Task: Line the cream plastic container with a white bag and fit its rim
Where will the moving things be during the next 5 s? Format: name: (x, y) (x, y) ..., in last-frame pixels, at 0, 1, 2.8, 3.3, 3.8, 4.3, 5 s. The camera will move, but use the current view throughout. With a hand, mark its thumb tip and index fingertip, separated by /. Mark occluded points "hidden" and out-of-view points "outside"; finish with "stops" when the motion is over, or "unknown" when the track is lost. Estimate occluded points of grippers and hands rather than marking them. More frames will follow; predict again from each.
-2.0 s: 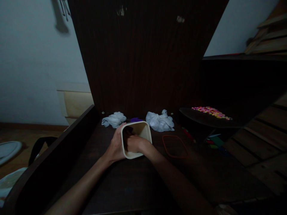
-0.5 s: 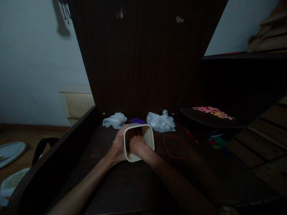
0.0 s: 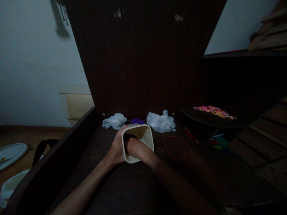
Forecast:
white plastic bag: (114, 121) (114, 121) (114, 121) (114, 121) (122, 112) (129, 106) (136, 104)
purple cloth: (130, 138) (129, 149) (135, 121) (138, 120) (138, 120) (138, 120) hidden
left hand: (136, 155)/(128, 129) (136, 156)/(130, 132) (141, 162)/(132, 130) (138, 160)/(131, 128) (137, 158)/(128, 127) (116, 160)/(118, 130) (124, 104)/(125, 104)
right hand: (126, 148)/(125, 149) (124, 161)/(133, 156) (138, 124)/(135, 124) (120, 122)/(121, 119) (131, 104)/(130, 106) (138, 95)/(139, 99) (147, 92)/(150, 96)

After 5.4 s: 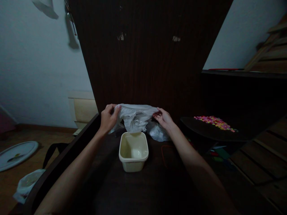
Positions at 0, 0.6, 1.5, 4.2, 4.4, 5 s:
cream plastic container: (134, 151) (134, 151) hidden (131, 157) (131, 156) (133, 155)
white plastic bag: (136, 117) (134, 117) (134, 147) (131, 156) (131, 155) (133, 158)
left hand: (120, 106)/(118, 112) (114, 92)/(116, 104) (118, 145)/(114, 159) (130, 166)/(120, 133) (132, 166)/(117, 135) (132, 171)/(118, 139)
right hand: (156, 107)/(157, 109) (155, 99)/(157, 104) (143, 133)/(142, 134) unknown

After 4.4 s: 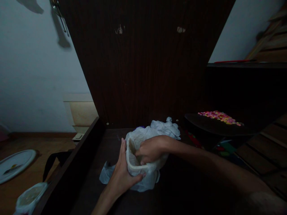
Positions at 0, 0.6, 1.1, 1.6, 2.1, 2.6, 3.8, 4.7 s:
cream plastic container: (140, 161) (143, 161) (144, 157) (145, 155) (144, 162) stops
white plastic bag: (139, 161) (142, 164) (143, 161) (141, 157) (140, 163) (142, 165) (144, 166) (143, 164)
left hand: (142, 173)/(123, 140) (143, 178)/(125, 145) (153, 169)/(151, 165) (155, 167)/(146, 158) (142, 139)/(143, 133) (138, 138)/(138, 138) (143, 142)/(143, 144) (152, 138)/(143, 149)
right hand: (145, 164)/(143, 163) (163, 152)/(163, 153) (160, 142)/(162, 147) (161, 135)/(163, 132) (152, 132)/(150, 128) (158, 136)/(157, 137) (167, 147)/(172, 154) (162, 154)/(171, 164)

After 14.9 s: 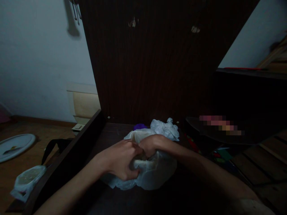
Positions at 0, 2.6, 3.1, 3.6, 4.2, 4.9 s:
cream plastic container: (144, 159) (142, 157) (142, 157) (142, 157) (146, 153) (144, 152)
left hand: (139, 169)/(140, 160) (135, 135)/(139, 136) (136, 138)/(139, 137) (138, 135)/(144, 129) (153, 170)/(154, 144) (143, 168)/(135, 131)

